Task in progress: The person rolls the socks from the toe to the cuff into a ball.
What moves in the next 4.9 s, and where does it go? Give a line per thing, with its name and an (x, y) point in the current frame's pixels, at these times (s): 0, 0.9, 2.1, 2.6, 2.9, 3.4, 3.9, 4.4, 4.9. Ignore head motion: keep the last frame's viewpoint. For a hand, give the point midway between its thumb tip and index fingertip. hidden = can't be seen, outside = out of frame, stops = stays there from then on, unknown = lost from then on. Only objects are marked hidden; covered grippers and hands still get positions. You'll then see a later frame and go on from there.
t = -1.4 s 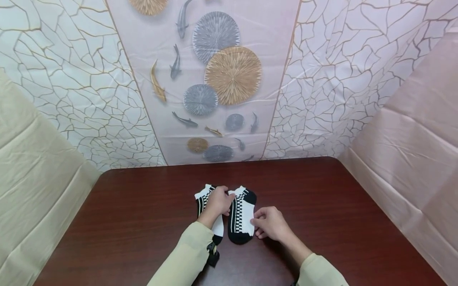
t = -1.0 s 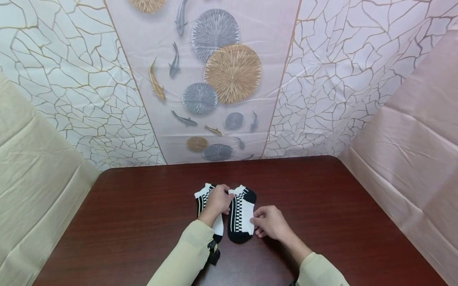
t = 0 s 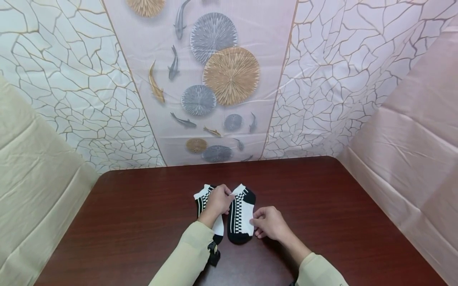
black and white checkered ankle sock: (241, 214) (242, 215) (239, 215) (239, 214) (237, 213) (233, 214) (228, 214) (221, 213) (215, 213)
left hand: (237, 195) (237, 193) (235, 190) (233, 188) (231, 187) (227, 187) (222, 187) (217, 187) (212, 188)
right hand: (255, 220) (255, 221) (253, 220) (251, 217) (250, 217) (247, 216) (241, 215) (234, 214) (229, 214)

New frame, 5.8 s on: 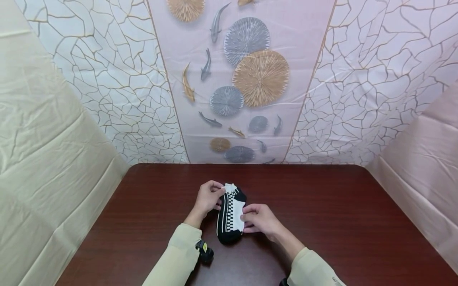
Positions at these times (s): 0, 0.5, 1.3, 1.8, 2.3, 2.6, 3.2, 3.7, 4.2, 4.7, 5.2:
black and white checkered ankle sock: (236, 220) (236, 220) (236, 220) (236, 220) hidden hidden hidden (229, 214) stops
left hand: (229, 188) (228, 190) (226, 192) (226, 193) (226, 195) (233, 206) (233, 230) (230, 234) stops
right hand: (245, 214) (245, 215) (247, 219) (246, 220) (249, 212) (242, 221) (236, 231) (236, 237) stops

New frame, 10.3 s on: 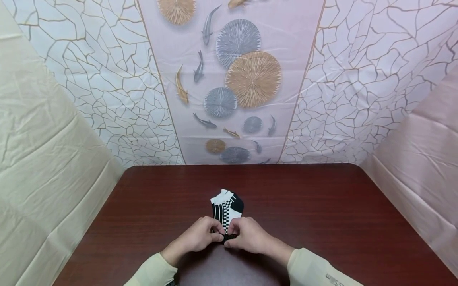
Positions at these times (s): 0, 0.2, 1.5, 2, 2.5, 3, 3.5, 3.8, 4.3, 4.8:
right hand: (232, 238) (233, 241) (232, 232) stops

